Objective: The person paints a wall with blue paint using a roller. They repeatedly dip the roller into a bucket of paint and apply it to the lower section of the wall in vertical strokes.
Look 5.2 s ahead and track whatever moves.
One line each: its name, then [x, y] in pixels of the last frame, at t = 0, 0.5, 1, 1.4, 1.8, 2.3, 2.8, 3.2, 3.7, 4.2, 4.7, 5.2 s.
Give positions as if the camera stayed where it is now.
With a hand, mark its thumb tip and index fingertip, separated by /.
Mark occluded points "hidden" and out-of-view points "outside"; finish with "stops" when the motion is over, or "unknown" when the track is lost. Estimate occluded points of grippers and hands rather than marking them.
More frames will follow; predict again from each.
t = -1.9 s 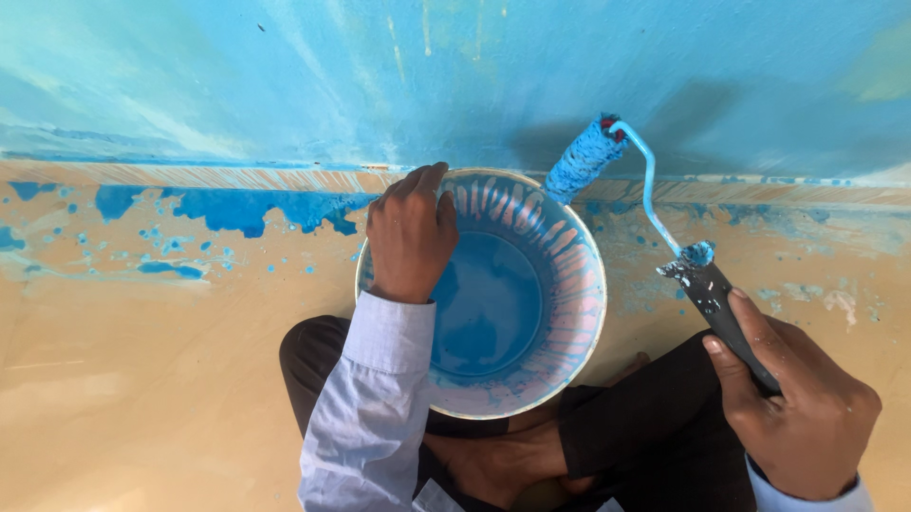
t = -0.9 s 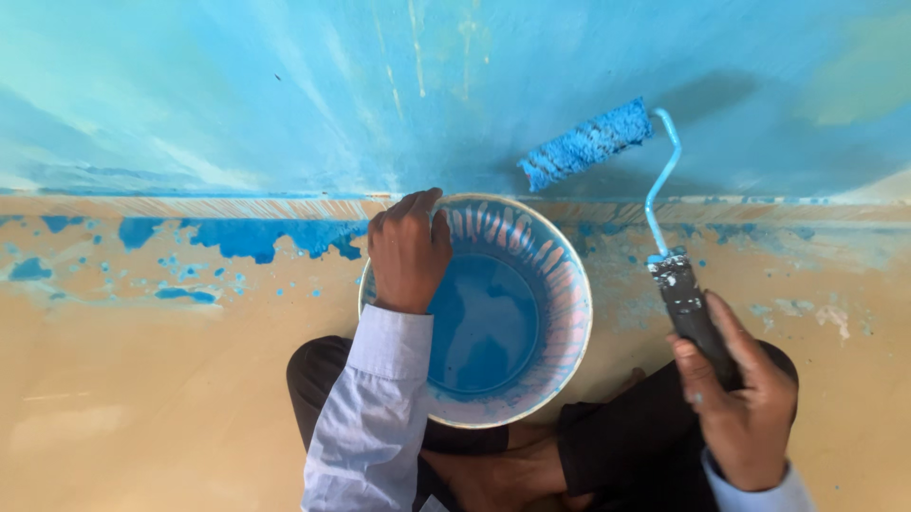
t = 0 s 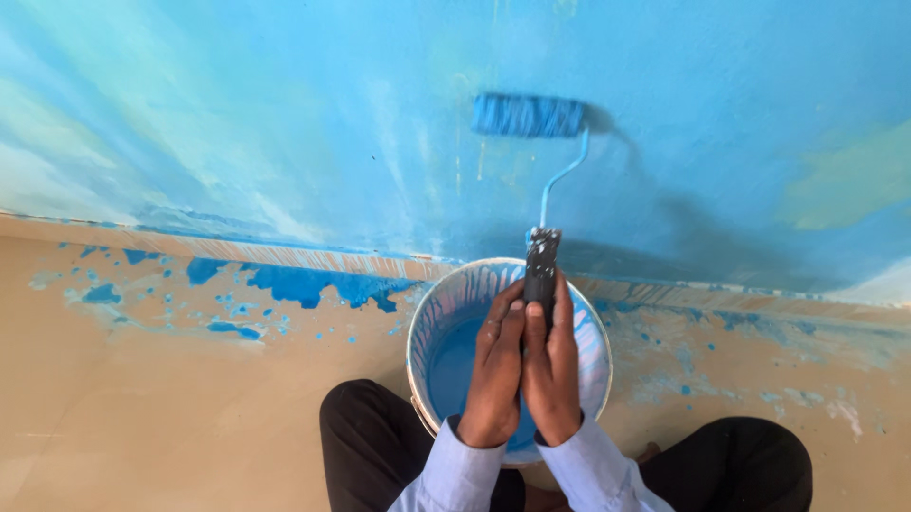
small blue paint roller with black handle: [544, 220] [543, 193] [553, 252] [584, 129] [548, 185] [539, 130] [532, 140] [512, 247] [503, 216] [500, 244] [490, 275] [488, 248]
left hand: [515, 304]/[536, 278] [507, 292]/[522, 269] [540, 366]/[537, 326] [563, 290]/[557, 235] [536, 317]/[526, 272] [522, 280]/[511, 233] [516, 286]/[509, 245] [503, 353]/[499, 323] [490, 339]/[489, 303] [491, 359]/[492, 326] [486, 367]/[484, 345] [481, 353]/[480, 322]
right hand: [535, 305]/[550, 265] [531, 283]/[538, 246] [543, 327]/[547, 299] [571, 242]/[576, 197] [533, 278]/[541, 236] [516, 242]/[529, 189] [519, 241]/[514, 201] [502, 313]/[500, 288] [492, 297]/[488, 271] [494, 315]/[485, 302] [488, 324]/[475, 328] [489, 307]/[471, 305]

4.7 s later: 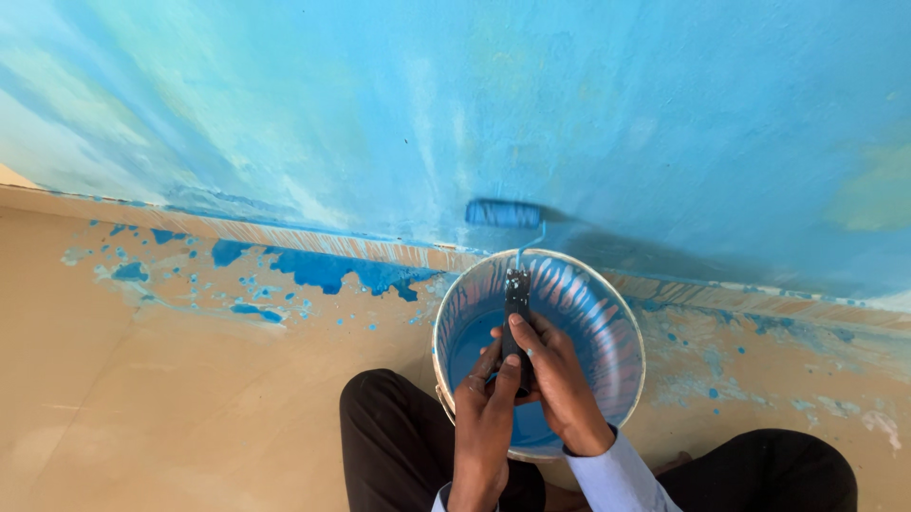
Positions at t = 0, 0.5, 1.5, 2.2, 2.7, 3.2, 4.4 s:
small blue paint roller with black handle: [518, 267] [521, 239] [548, 271] [600, 175] [588, 265] [622, 192] [556, 151]
left hand: [511, 361]/[509, 338] [510, 346]/[508, 314] [539, 368]/[539, 344] [593, 337]/[581, 285] [582, 377]/[579, 343] [613, 344]/[597, 290] [523, 308]/[515, 257]
right hand: [515, 317]/[500, 320] [520, 299]/[500, 296] [544, 328]/[532, 319] [603, 279]/[588, 244] [588, 336]/[579, 313] [623, 290]/[614, 252] [537, 255]/[541, 207]

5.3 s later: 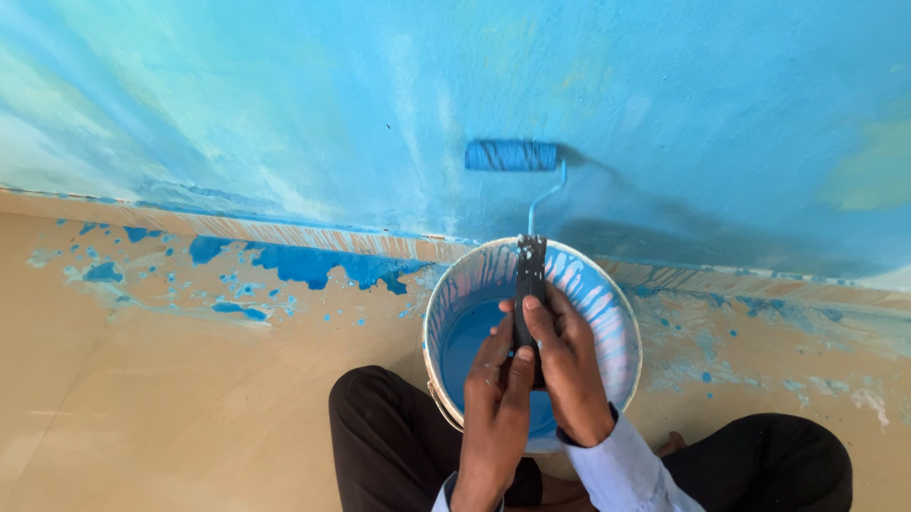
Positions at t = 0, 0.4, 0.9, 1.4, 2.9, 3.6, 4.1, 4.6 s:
small blue paint roller with black handle: [531, 232] [525, 154] [502, 243] [533, 125] [627, 210] [586, 239] [634, 266] [579, 252]
white bucket of blue paint: [531, 346] [531, 346] [531, 346] [531, 346] [531, 346] [493, 349] [527, 373] [527, 375]
left hand: [526, 349]/[526, 314] [503, 313]/[493, 266] [488, 359]/[482, 323] [529, 298]/[519, 246] [557, 347]/[558, 311] [428, 364]/[398, 321] [502, 460]/[425, 413] [502, 463]/[423, 419]
right hand: [531, 302]/[515, 290] [509, 258]/[507, 220] [490, 309]/[485, 288] [529, 234]/[538, 194] [636, 295]/[622, 259] [581, 314]/[583, 276] [666, 312]/[641, 321] [606, 244]/[595, 267]

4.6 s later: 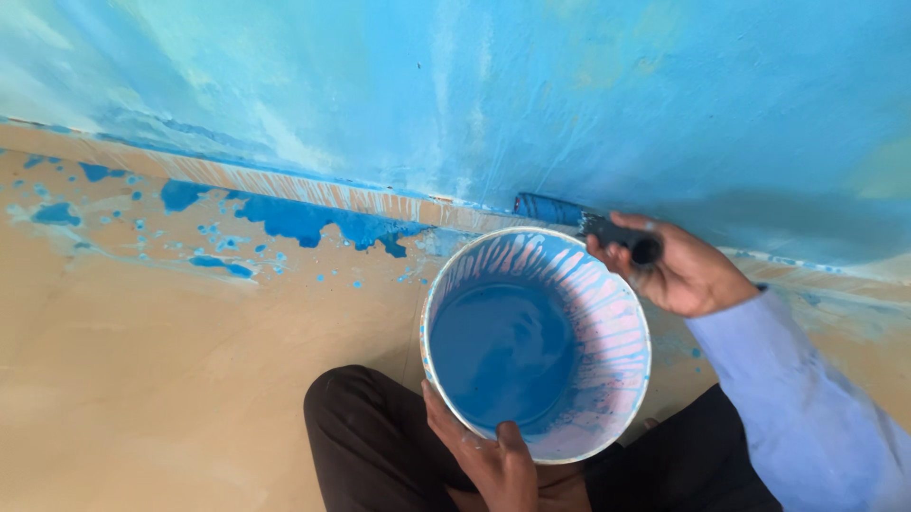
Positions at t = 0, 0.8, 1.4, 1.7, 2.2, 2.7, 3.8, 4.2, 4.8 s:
small blue paint roller with black handle: [592, 223] [640, 182] [628, 137] [609, 172] [636, 97] [579, 215] [555, 206] [580, 107] [539, 208]
left hand: [508, 430]/[427, 385] [626, 298]/[613, 245] [597, 286]/[578, 257] [586, 302]/[587, 279] [592, 258]/[592, 222] [570, 320]/[573, 295] [531, 316]/[527, 282] [542, 273]/[532, 228] [525, 311]/[521, 283]
right hand: [623, 217]/[605, 240] [653, 249]/[610, 244] [613, 247]/[611, 194] [593, 266]/[593, 218] [613, 214]/[608, 157] [574, 280]/[554, 261] [545, 278]/[529, 253] [560, 225]/[552, 171] [532, 271]/[511, 259]

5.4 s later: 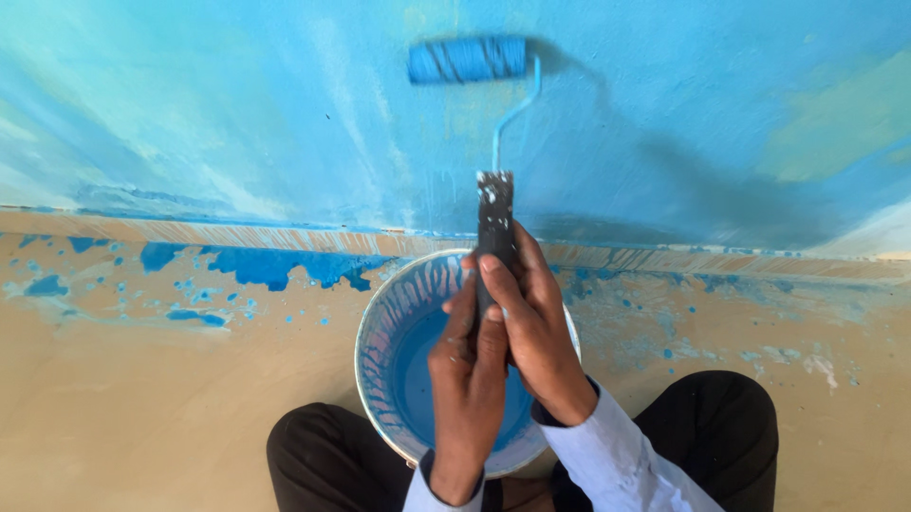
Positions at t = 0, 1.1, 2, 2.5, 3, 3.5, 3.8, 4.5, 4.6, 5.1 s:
small blue paint roller with black handle: [495, 165] [541, 206] [521, 141] [673, 139] [529, 97] [625, 97] [494, 162] [518, 237] [480, 234] [541, 260]
white bucket of blue paint: [467, 361] [467, 361] [475, 365] [479, 363] [477, 369] [476, 369] [474, 369] [462, 386] [454, 389] [432, 399]
left hand: [495, 315]/[479, 272] [499, 324]/[487, 289] [392, 349]/[377, 311] [393, 370]/[380, 314] [397, 394]/[371, 341] [396, 397]/[369, 343] [392, 406]/[365, 348] [374, 428]/[349, 367] [367, 430]/[341, 367] [342, 449]/[320, 386]
right hand: [487, 264]/[490, 216] [537, 281]/[545, 245] [560, 215]/[582, 163] [719, 214]/[746, 157] [585, 161]/[599, 104] [685, 173]/[705, 116] [544, 212]/[550, 169] [554, 276]/[557, 244] [515, 269]/[512, 241] [582, 295]/[581, 269]

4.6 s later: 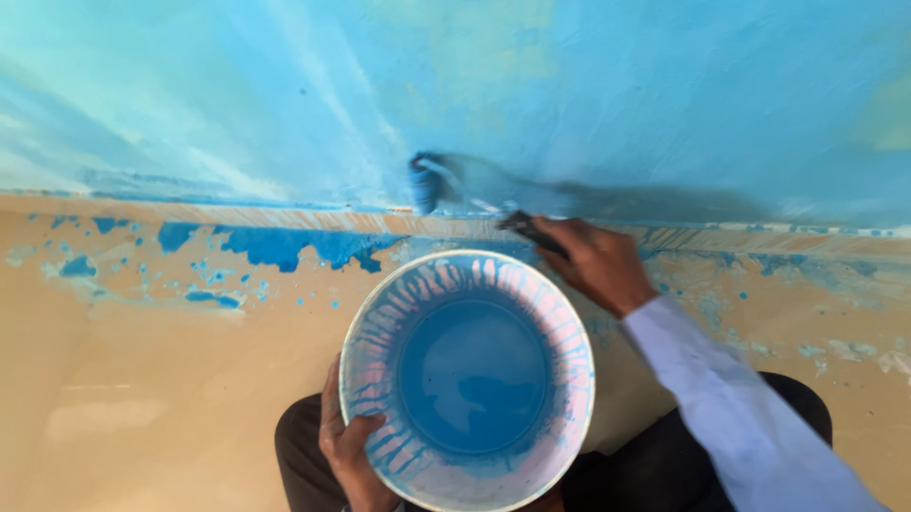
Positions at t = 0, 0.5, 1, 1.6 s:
small blue paint roller with black handle: [498, 210] [568, 237] [502, 231] [733, 261]
white bucket of blue paint: [467, 381] [447, 386] [425, 390] [420, 387]
left hand: [373, 424]/[350, 355] [351, 439]/[333, 371] [337, 439]/[319, 383] [333, 427]/[316, 372]
right hand: [538, 249]/[534, 218] [615, 277]/[614, 248] [543, 256]/[537, 231] [788, 309]/[794, 277]

